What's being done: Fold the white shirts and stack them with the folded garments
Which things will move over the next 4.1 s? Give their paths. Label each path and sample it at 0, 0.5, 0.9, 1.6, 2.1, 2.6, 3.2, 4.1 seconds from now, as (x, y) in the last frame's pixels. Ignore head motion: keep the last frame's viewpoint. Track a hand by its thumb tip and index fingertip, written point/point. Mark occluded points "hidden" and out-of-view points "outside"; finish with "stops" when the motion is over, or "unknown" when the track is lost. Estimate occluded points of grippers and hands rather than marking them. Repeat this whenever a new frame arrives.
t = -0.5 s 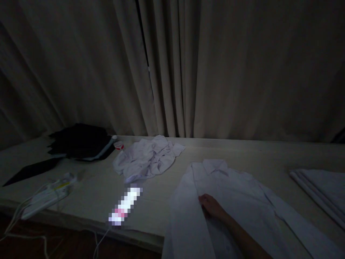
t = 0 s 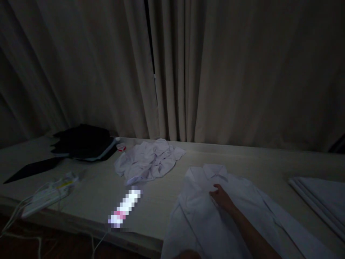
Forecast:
white collared long-sleeved shirt: (221, 216) (220, 208) (205, 199) (197, 196) (201, 192) (199, 183) (209, 201) (214, 210)
right hand: (211, 195)/(212, 189) (234, 226)/(235, 226) (199, 168)/(201, 174) (162, 133)/(160, 128) (148, 141)/(144, 139) (165, 146)/(161, 144) (177, 148)/(172, 146) (188, 134)/(182, 131)

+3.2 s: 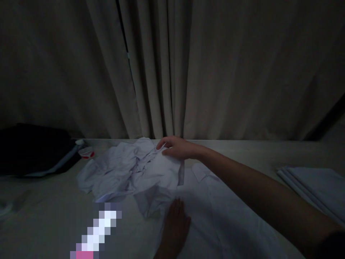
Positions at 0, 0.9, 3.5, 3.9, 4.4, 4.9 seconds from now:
white collared long-sleeved shirt: (210, 218) (220, 233) (215, 221) (205, 208) stops
left hand: (186, 218)/(183, 202) (177, 222)/(177, 208) (164, 206)/(163, 213) (161, 210)/(161, 213) (160, 210)/(160, 213) (158, 210)/(159, 212)
right hand: (164, 153)/(156, 150) (180, 134)/(171, 129) unknown

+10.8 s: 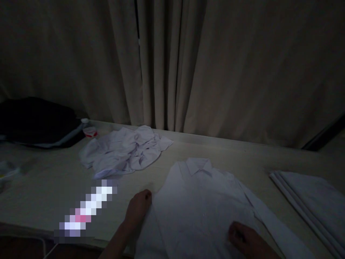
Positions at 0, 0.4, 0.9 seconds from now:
white collared long-sleeved shirt: (201, 214) (196, 198) (192, 198)
right hand: (231, 235)/(232, 241) (180, 166)/(179, 164) (178, 163)/(176, 162)

